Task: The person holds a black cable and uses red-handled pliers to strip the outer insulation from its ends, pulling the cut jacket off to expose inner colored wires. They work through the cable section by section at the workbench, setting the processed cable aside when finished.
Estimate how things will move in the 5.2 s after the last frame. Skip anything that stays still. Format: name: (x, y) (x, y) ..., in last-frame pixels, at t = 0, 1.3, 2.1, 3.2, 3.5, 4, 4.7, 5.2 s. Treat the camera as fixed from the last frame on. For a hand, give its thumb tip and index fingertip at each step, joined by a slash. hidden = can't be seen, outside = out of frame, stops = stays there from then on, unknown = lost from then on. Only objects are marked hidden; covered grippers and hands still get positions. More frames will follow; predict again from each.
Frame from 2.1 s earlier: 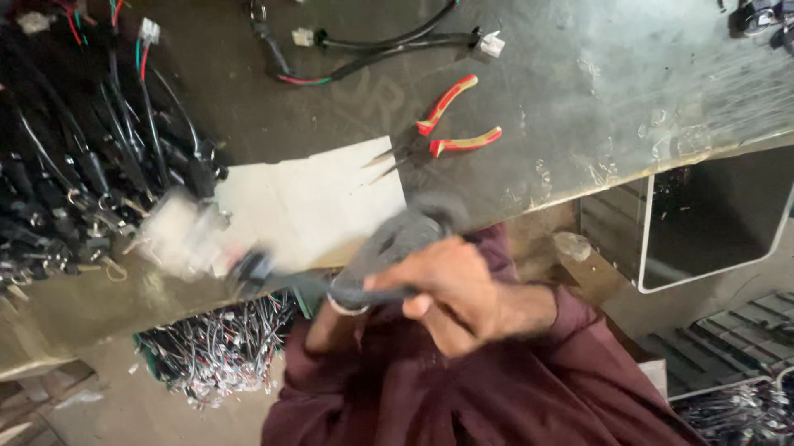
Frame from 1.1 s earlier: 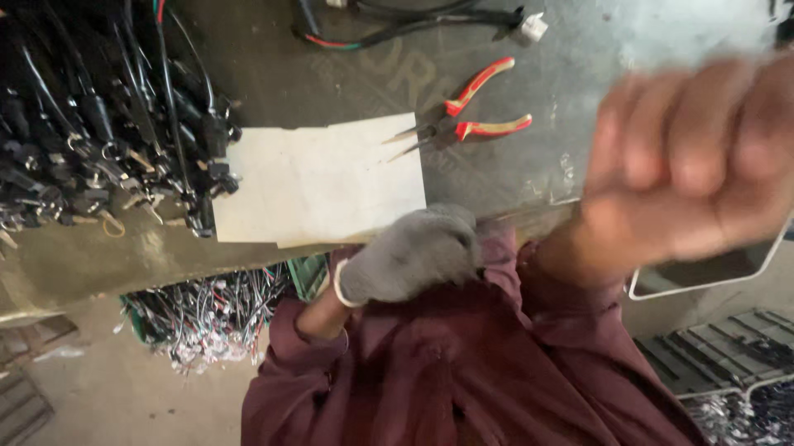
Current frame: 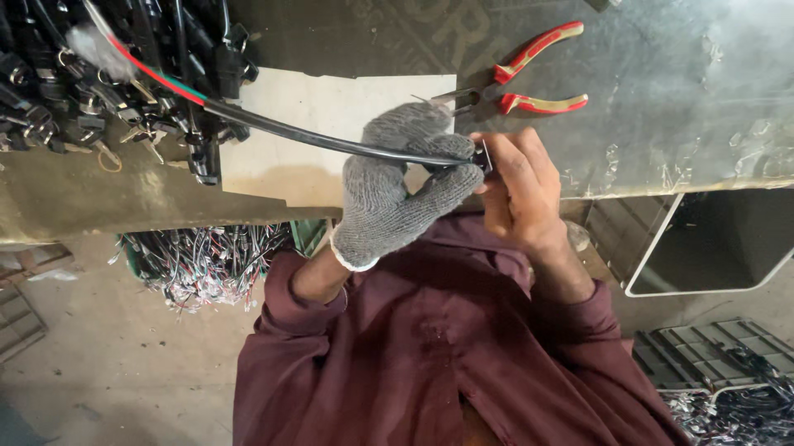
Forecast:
red-handled pliers: (502, 90) (502, 90) (502, 90) (541, 83) (499, 142) (493, 163) (497, 166) (486, 169)
black cable with key switch: (335, 144) (346, 148) (360, 109) (500, 80) (562, 114) (546, 118) (518, 92) (556, 98)
left hand: (474, 179)/(457, 147) (466, 182)/(452, 144) (465, 184)/(475, 143) (440, 164)/(448, 142) (448, 172)/(459, 124) (443, 216)/(450, 156) (439, 178)/(441, 128) (464, 211)/(465, 136)
right hand: (484, 170)/(487, 138) (459, 178)/(463, 140) (457, 174)/(450, 173) (497, 131)/(537, 86) (468, 149)/(492, 123) (460, 156)/(496, 140) (496, 167)/(506, 148) (456, 160)/(480, 142)

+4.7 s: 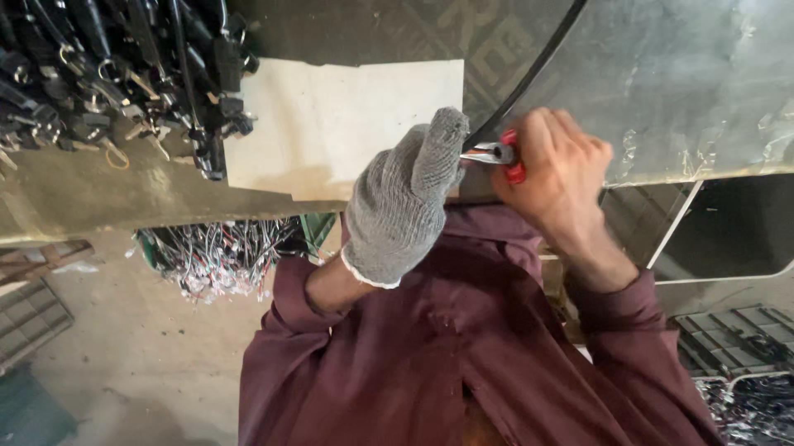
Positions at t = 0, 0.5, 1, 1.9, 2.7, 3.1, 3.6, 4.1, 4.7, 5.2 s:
red-handled pliers: (506, 155) (495, 158) (489, 151) (504, 94) stops
black cable with key switch: (527, 77) (575, 83) (513, 60) hidden outside stops
black cable with key switch: hidden hidden hidden hidden outside (410, 180) (518, 197) (454, 28) (336, 152) (350, 142)
left hand: (445, 169)/(446, 118) (471, 203)/(472, 125) (464, 187)/(455, 102) (295, 77)/(247, 4) (506, 217)/(505, 202) (369, 132)/(403, 120) (538, 279)/(553, 277) (453, 134)/(469, 109) (439, 172)/(432, 135) (470, 164)/(438, 124)
right hand: (506, 155)/(516, 135) (464, 149)/(488, 130) (470, 158)/(486, 135) outside (793, 102)/(702, 129) (441, 189)/(440, 164) (737, 291)/(672, 291) (599, 61)/outside (468, 160)/(467, 114) (495, 159)/(488, 126)

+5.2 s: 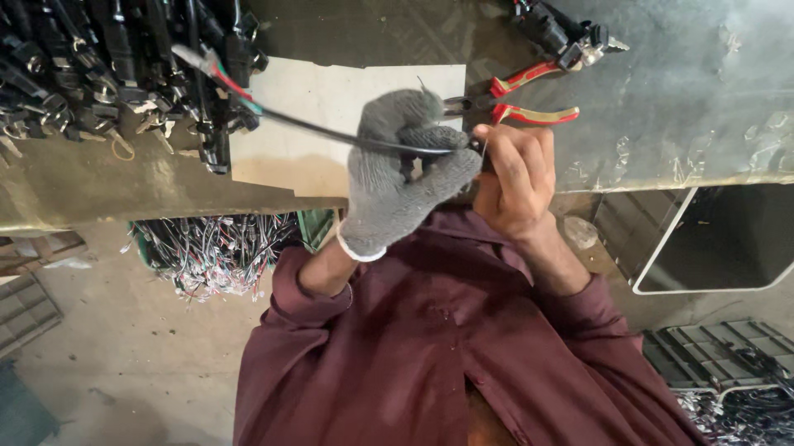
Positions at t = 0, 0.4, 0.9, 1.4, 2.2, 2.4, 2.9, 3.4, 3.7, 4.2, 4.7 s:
red-handled pliers: (502, 102) (502, 102) (502, 102) (502, 102) (588, 110) (488, 141) (488, 151) (492, 172) (483, 182) (477, 150) (488, 84)
black cable with key switch: (354, 140) (360, 142) (355, 142) (438, 109) (515, 81) (525, 90) (494, 95) (517, 97) (522, 112) (497, 104) hidden
left hand: (469, 164)/(440, 125) (470, 178)/(464, 133) (464, 186)/(471, 150) (459, 170)/(464, 159) (438, 168)/(465, 141) (427, 166)/(439, 127) (455, 206)/(435, 137) (458, 185)/(434, 132) (443, 187)/(435, 127) (438, 212)/(425, 146) (357, 78)/(321, 4)
right hand: (493, 161)/(487, 128) (478, 171)/(477, 136) (475, 162)/(460, 157) (454, 183)/(435, 154) (513, 131)/(501, 98) (474, 139)/(479, 108) (475, 149)/(484, 123) (488, 168)/(506, 154) (472, 189)/(488, 160) (467, 145)/(478, 122) (514, 5)/(495, 3)

